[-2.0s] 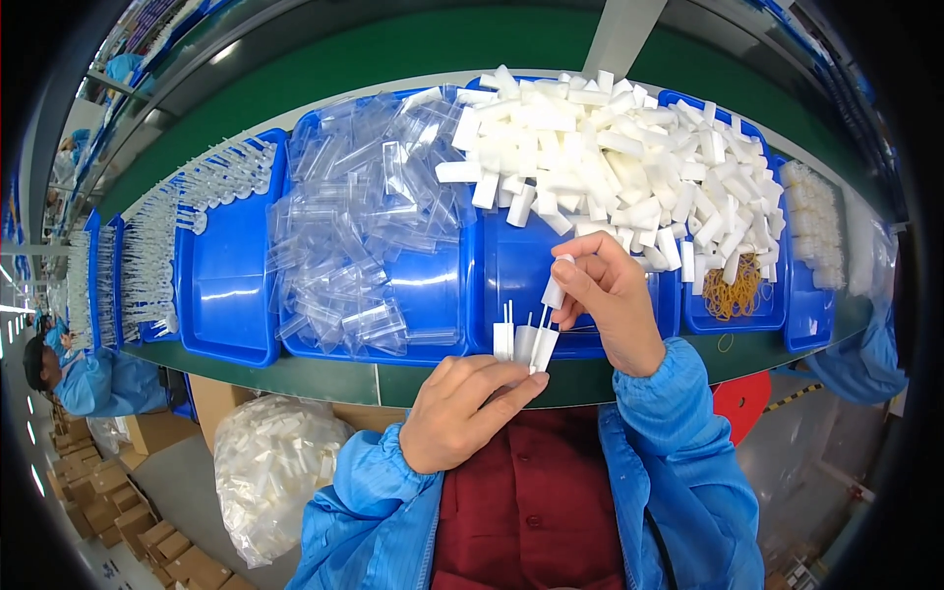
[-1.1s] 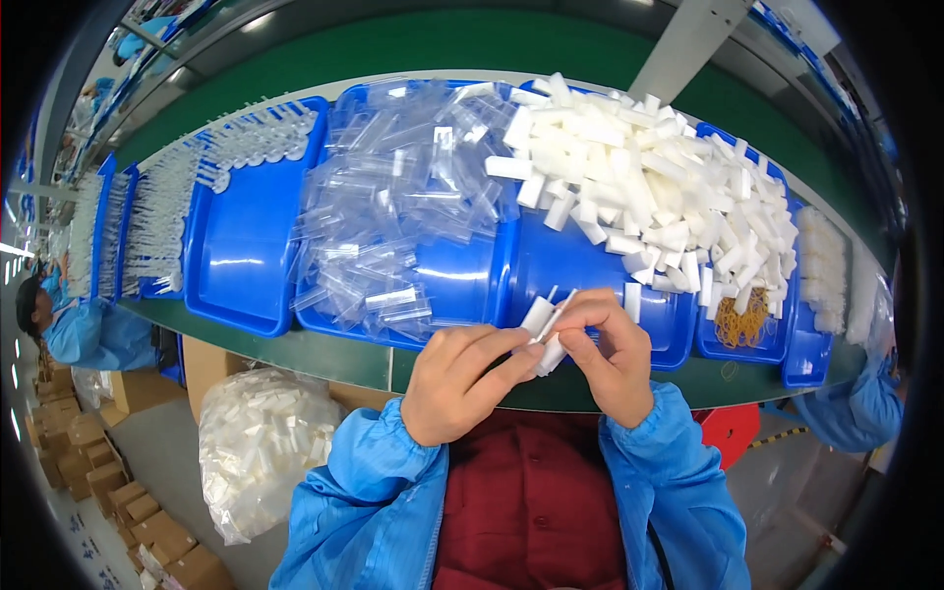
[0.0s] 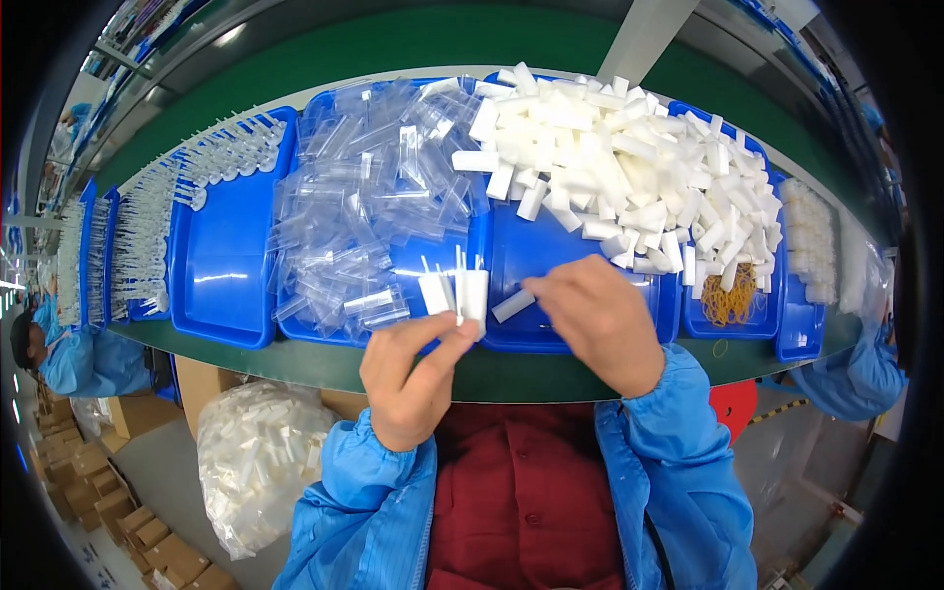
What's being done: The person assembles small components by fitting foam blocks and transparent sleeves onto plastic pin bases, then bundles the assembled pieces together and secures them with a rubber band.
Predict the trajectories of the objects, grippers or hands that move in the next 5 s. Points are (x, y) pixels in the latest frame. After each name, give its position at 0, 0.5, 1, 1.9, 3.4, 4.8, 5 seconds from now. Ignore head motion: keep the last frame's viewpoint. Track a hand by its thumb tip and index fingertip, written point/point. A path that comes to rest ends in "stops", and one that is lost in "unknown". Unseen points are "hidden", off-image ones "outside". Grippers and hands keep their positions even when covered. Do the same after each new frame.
plastic pin base with foam blocks: (456, 299) (516, 335) (520, 334) (535, 338) (484, 331) (508, 335) (511, 333)
white foam block: (513, 305) (557, 257) (533, 328) hidden hidden hidden hidden
transparent plastic sleeve: hidden hidden hidden hidden (532, 308) (562, 329) (563, 322)
left hand: (456, 347)/(476, 325) (493, 383)/(520, 356) (500, 377)/(522, 355) (524, 377)/(528, 344) (485, 359)/(469, 328) (515, 345)/(510, 326) (522, 347)/(518, 329)
right hand: (557, 304)/(541, 283) (568, 248)/(557, 223) (539, 313)/(532, 296) (551, 367)/(552, 345) (526, 319)/(534, 271) (534, 334)/(555, 311) (540, 321)/(560, 305)

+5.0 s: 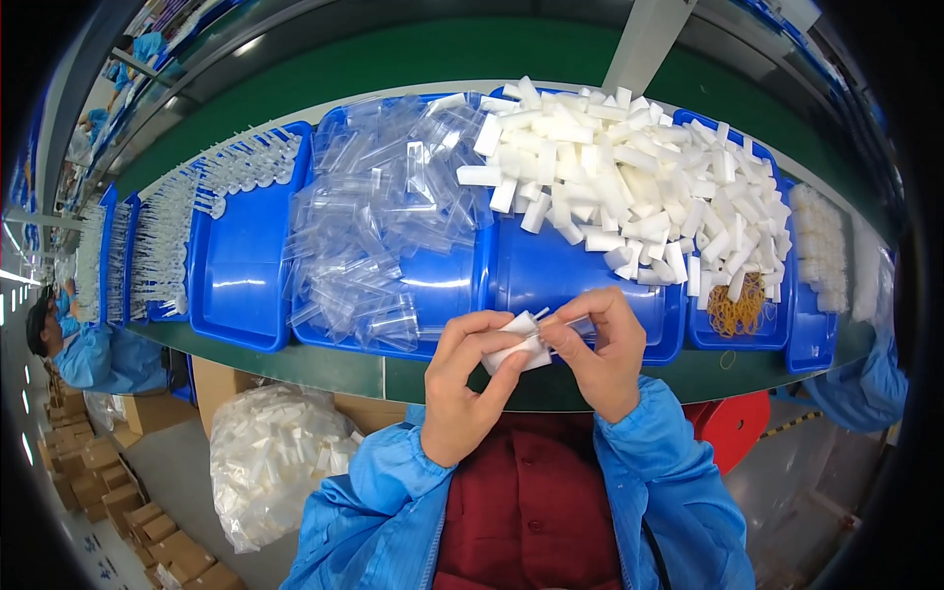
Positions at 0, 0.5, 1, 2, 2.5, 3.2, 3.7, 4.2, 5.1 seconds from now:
plastic pin base with foam blocks: (513, 342) (529, 335) (525, 344) (406, 335) (457, 329) (480, 337) (488, 343) (496, 336) (485, 355)
transparent plastic sleeve: (563, 332) (543, 344) (534, 352) hidden hidden hidden hidden hidden hidden
transparent plastic sleeve: hidden hidden hidden hidden (504, 300) (531, 316) (529, 320) (508, 344) hidden
left hand: (523, 356)/(520, 339) (518, 371)/(519, 332) (514, 381)/(498, 327) (424, 363)/(402, 337) (469, 351)/(454, 327) (487, 355)/(473, 325) (493, 364)/(493, 336) (481, 371)/(470, 328) (491, 390)/(485, 351)
right hand: (541, 330)/(561, 315) (557, 322)/(573, 299) (535, 370)/(559, 321) (452, 273)/(419, 244) (503, 306)/(522, 260) (520, 321)/(556, 292) (524, 328)/(558, 297) (532, 316)/(560, 293) (507, 383)/(507, 350)

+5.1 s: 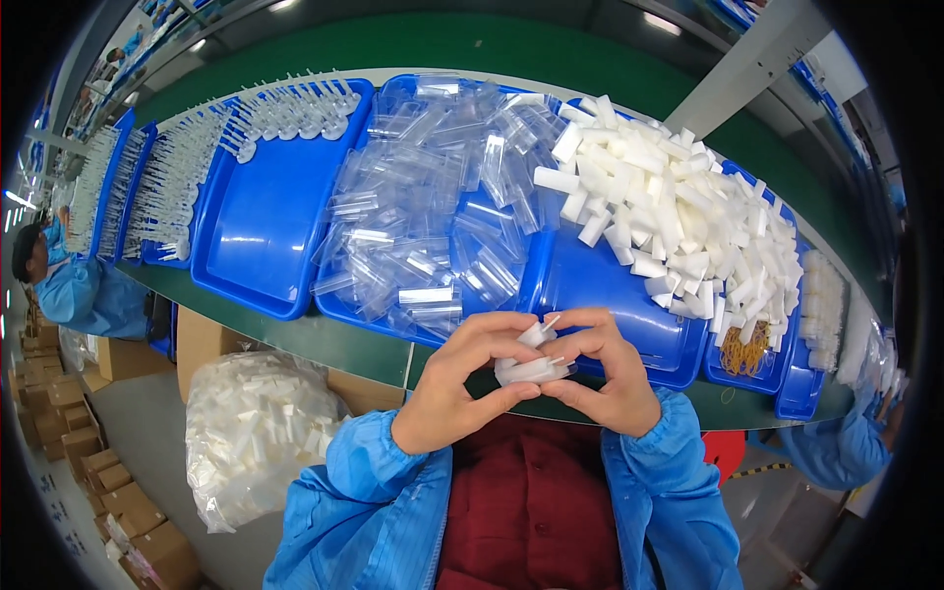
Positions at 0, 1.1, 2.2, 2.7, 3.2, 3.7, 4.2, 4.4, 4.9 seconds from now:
plastic pin base with foam blocks: (531, 357) (522, 331) (539, 345) (543, 340) (560, 336) (525, 349) (419, 294) (438, 298) (407, 288)
transparent plastic sleeve: hidden (572, 309) (584, 328) (581, 333) (570, 348) hidden hidden hidden hidden
left hand: (530, 392)/(534, 353) (521, 360)/(520, 326) (541, 362)/(542, 342) (538, 367)/(549, 336) (535, 377)/(539, 332) (523, 382)/(525, 334) (428, 326)/(405, 289) (443, 327)/(426, 294) (414, 313)/(391, 283)
right hand: (547, 388)/(555, 355) (567, 320)/(578, 270) (573, 340)/(591, 309) (574, 341)/(590, 312) (593, 336)/(605, 306) (538, 389)/(549, 355) (511, 281)/(504, 247) (507, 287)/(501, 244) (497, 293)/(500, 269)

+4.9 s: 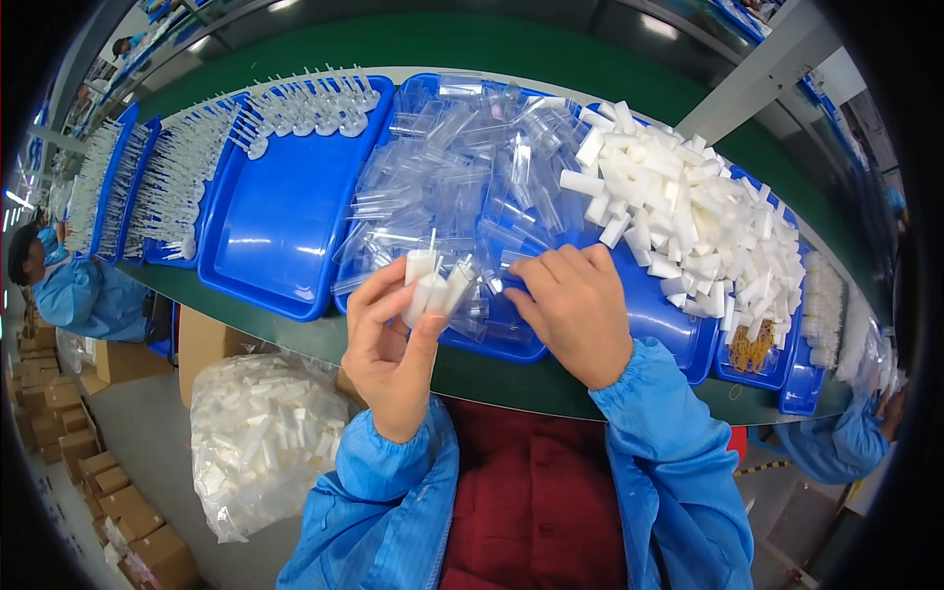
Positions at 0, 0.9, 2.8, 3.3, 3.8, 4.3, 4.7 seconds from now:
plastic pin base with foam blocks: (435, 289) (556, 338) (572, 359) (577, 359) (577, 349) (576, 351) (589, 345)
transparent plastic sleeve: (515, 261) (600, 307) (624, 342) (626, 338) (620, 340) (609, 344) (598, 362)
left hand: (441, 314)/(419, 284) (552, 366)/(552, 333) (570, 362)/(571, 347) (579, 372)/(585, 353) (582, 373)/(583, 346) (579, 370)/(585, 336) (557, 378)/(579, 348)
right hand: (520, 295)/(524, 271) (616, 310)/(611, 272) (585, 340)/(626, 332) (591, 333)/(630, 331) (591, 333)/(627, 330) (599, 344)/(611, 326) (604, 356)/(618, 329)

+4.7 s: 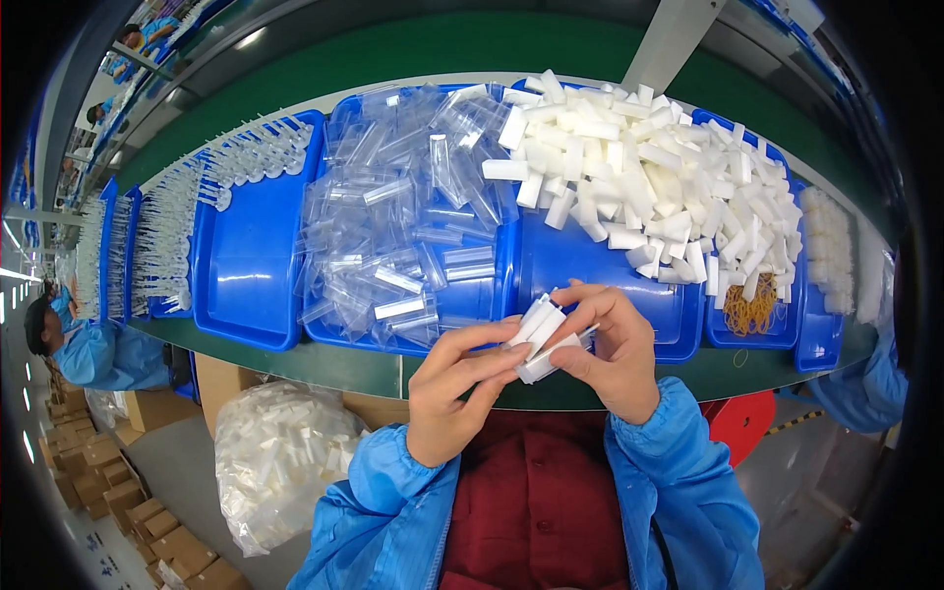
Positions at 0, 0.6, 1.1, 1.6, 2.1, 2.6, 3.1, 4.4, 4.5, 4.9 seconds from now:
plastic pin base with foam blocks: (541, 339) (509, 353) (417, 320) (472, 335) (500, 347) (508, 347) (506, 344) (538, 347) (544, 351) (564, 375)
transparent plastic sleeve: hidden hidden hidden (524, 304) (536, 321) (548, 326) (543, 324) hidden hidden hidden
left hand: (514, 376)/(526, 344) (505, 382)/(506, 343) (426, 348)/(405, 319) (480, 364)/(469, 334) (493, 365)/(492, 342) (518, 367)/(513, 348) (515, 363)/(506, 341) (573, 366)/(560, 315) (580, 365)/(563, 313) (591, 391)/(601, 356)
right hand: (559, 349)/(572, 317) (529, 377)/(535, 346) (483, 275)/(474, 270) (519, 310)/(534, 254) (530, 331)/(554, 286) (542, 337)/(567, 295) (539, 334)/(565, 299) (547, 385)/(558, 311) (547, 387)/(559, 314) (553, 417)/(564, 347)

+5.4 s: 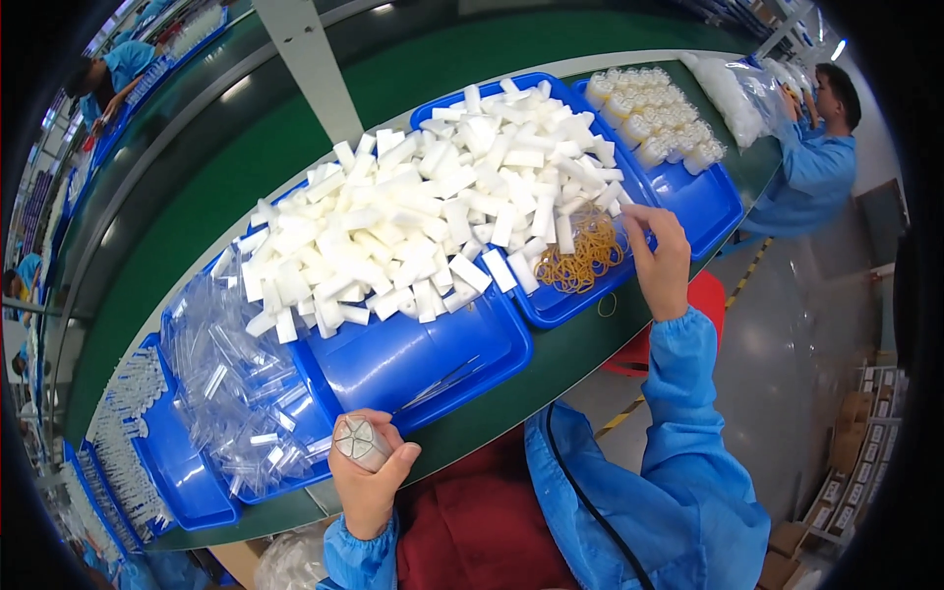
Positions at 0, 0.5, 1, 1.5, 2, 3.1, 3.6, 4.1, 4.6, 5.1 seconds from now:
plastic pin base with foam blocks: (360, 441) (368, 433) (373, 403) (410, 442) (329, 435) (346, 442) (424, 445) (422, 441) (401, 438) (391, 437)
yellow rubber band: hidden hidden (399, 392) (384, 445) (350, 392) (372, 430) (410, 452) (421, 442) (396, 446) (388, 442)
left hand: (413, 443)/(382, 418) (423, 428)/(398, 417) (427, 389)/(398, 386) (445, 452)/(433, 433) (358, 419)/(330, 401) (360, 435)/(351, 376) (449, 440)/(367, 366) (434, 452)/(398, 395) (438, 461)/(372, 397) (413, 447)/(363, 397)
right hand: (629, 221)/(630, 209) (610, 217)/(614, 213) (429, 396)/(429, 388) (422, 489)/(349, 434) (512, 253)/(442, 235) (423, 442)/(372, 363) (420, 462)/(386, 429) (444, 460)/(409, 423) (440, 451)/(393, 448) (420, 444)/(378, 395)

